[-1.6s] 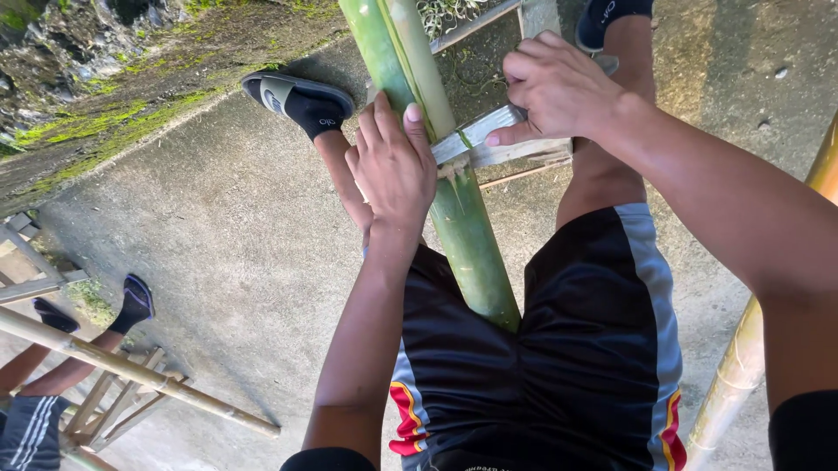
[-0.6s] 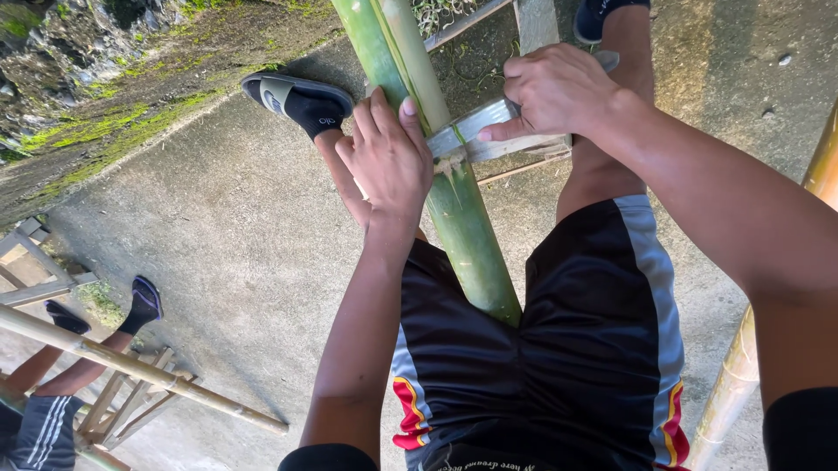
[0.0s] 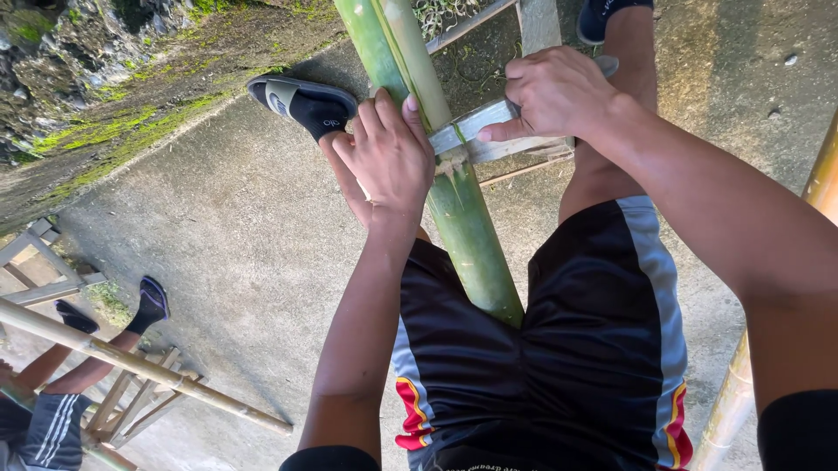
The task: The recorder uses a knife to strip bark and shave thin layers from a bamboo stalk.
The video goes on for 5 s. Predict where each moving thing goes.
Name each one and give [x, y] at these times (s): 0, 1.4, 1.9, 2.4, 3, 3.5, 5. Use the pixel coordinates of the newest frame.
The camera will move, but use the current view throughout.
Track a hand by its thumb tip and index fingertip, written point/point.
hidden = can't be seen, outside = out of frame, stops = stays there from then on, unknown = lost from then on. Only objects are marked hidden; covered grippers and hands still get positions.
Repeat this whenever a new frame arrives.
metal knife: [499, 115] [463, 18] [466, 19] [470, 20] [504, 114] [501, 114] hidden
left hand: [406, 98]/[381, 92] outside/[343, 21] unknown

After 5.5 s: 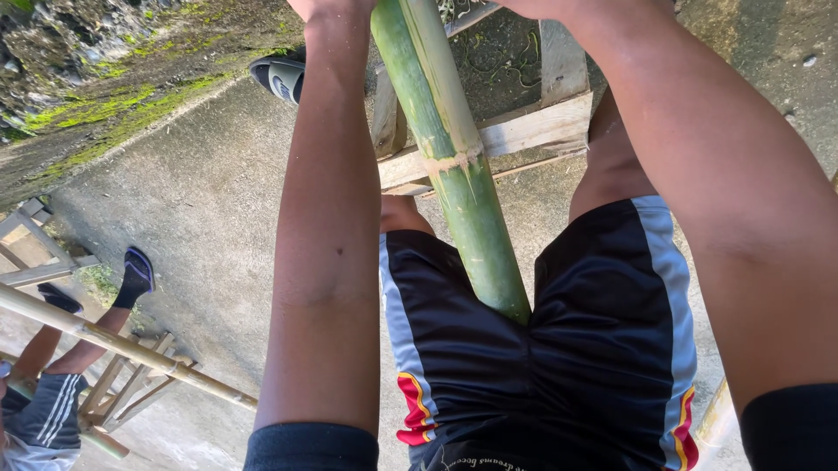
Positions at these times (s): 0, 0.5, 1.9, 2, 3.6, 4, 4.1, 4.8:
metal knife: hidden [488, 2] [540, 113] [541, 112] [500, 28] [530, 32] [541, 34] [615, 46]

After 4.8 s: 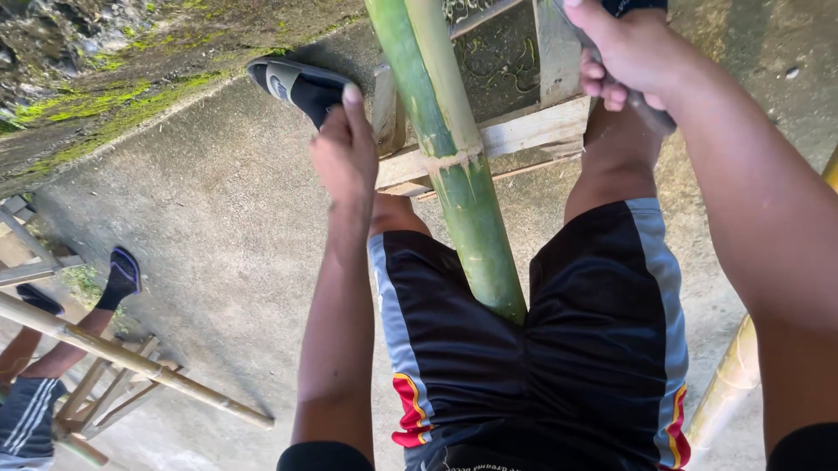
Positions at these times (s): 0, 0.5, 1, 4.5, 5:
metal knife: [587, 37] [553, 97] [536, 94] hidden [533, 120]
left hand: [353, 93]/[357, 118] [426, 81]/[388, 63] [409, 83]/[388, 70] unknown
right hand: [564, 2]/[581, 58] [542, 127]/[590, 87] [526, 124]/[571, 87] unknown

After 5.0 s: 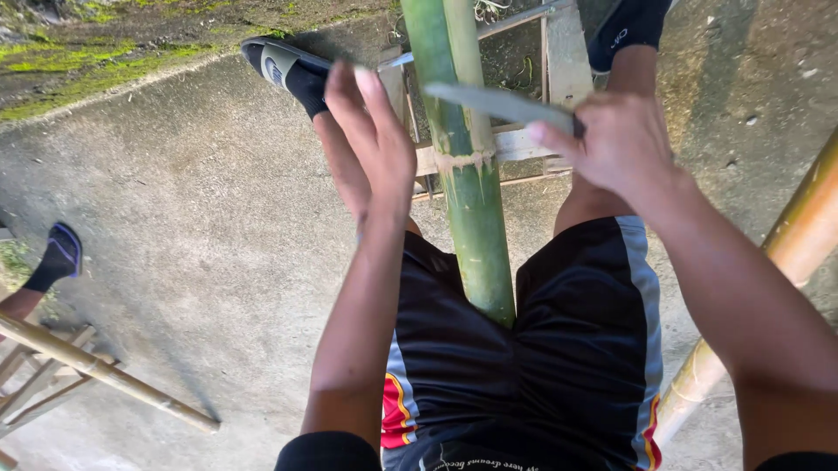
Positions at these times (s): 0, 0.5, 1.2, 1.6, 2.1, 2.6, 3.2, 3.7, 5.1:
metal knife: [540, 115] [527, 183] [527, 178] [528, 176] [529, 174] [531, 171] [532, 170] [534, 167] [526, 164]
left hand: [376, 72]/[351, 58] [442, 140]/[421, 131] [425, 126]/[421, 136] [427, 126]/[415, 135] [428, 124]/[412, 134] [428, 121]/[411, 133] [426, 119]/[412, 133] [429, 149]/[413, 135] [420, 118]/[446, 143]
right hand: [538, 130]/[593, 143] [518, 201]/[574, 204] [521, 196]/[574, 191] [519, 193]/[571, 186] [518, 191]/[570, 186] [516, 190]/[568, 182] [517, 187]/[570, 179] [515, 186]/[566, 168] [508, 179]/[561, 168]

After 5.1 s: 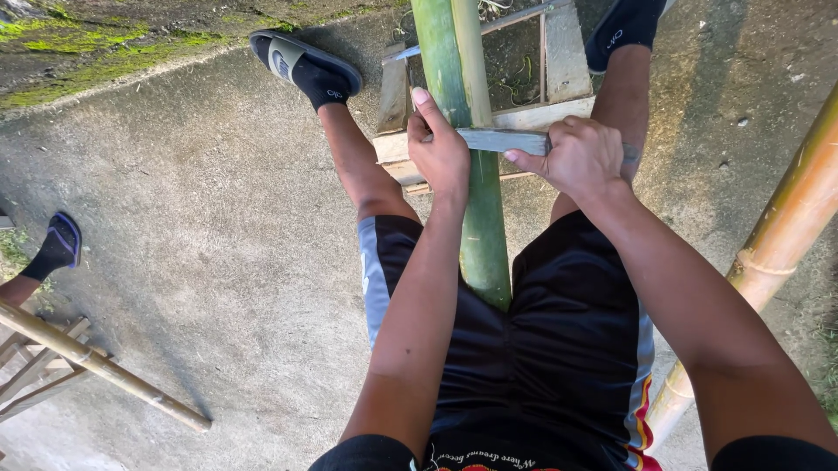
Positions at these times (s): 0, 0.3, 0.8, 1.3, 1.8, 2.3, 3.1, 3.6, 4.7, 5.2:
metal knife: [524, 143] [522, 127] [520, 147] [517, 123] [519, 122] [521, 126] [526, 118] [529, 148] [520, 165] [522, 153]
left hand: [419, 92]/[445, 121] [423, 83]/[448, 113] [414, 101]/[444, 115] [407, 76]/[437, 101] [423, 75]/[433, 100] [431, 79]/[431, 101] [445, 56]/[419, 80] [458, 85]/[430, 104] [470, 86]/[425, 102] [486, 73]/[426, 91]
right hand: [506, 158]/[558, 149] [502, 139]/[557, 132] [500, 163]/[557, 154] [497, 144]/[553, 135] [500, 143]/[559, 144] [502, 145]/[558, 146] [506, 133]/[559, 142] [510, 159]/[560, 169] [508, 170]/[549, 191] [512, 163]/[546, 189]

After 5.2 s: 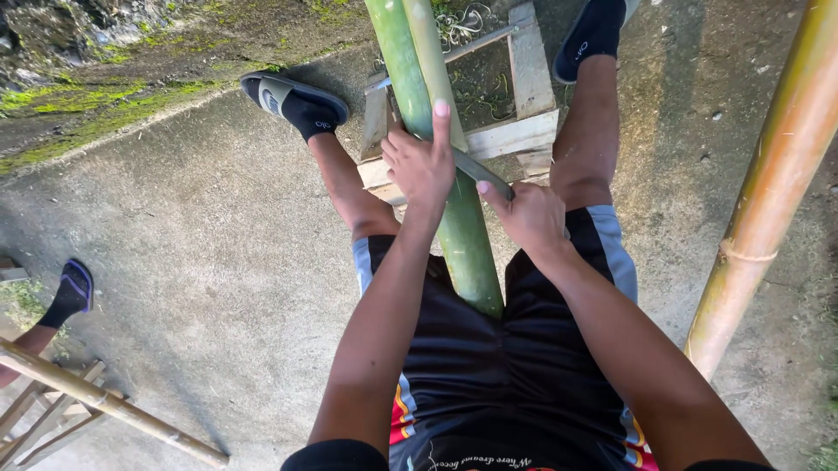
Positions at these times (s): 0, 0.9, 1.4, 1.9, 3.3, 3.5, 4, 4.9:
metal knife: [487, 177] [483, 178] [478, 162] [475, 148] [470, 164] [477, 183] [477, 180] [475, 164]
left hand: [443, 108]/[395, 128] [428, 116]/[394, 135] [434, 93]/[389, 113] [427, 78]/[385, 104] [372, 140]/[413, 160] [381, 156]/[414, 173] [384, 150]/[406, 161] [387, 132]/[400, 146]
right hand: [478, 186]/[515, 208] [473, 184]/[515, 199] [471, 170]/[509, 185] [466, 160]/[504, 176] [456, 187]/[507, 173] [460, 197]/[509, 179] [461, 193]/[511, 181] [459, 182]/[508, 172]

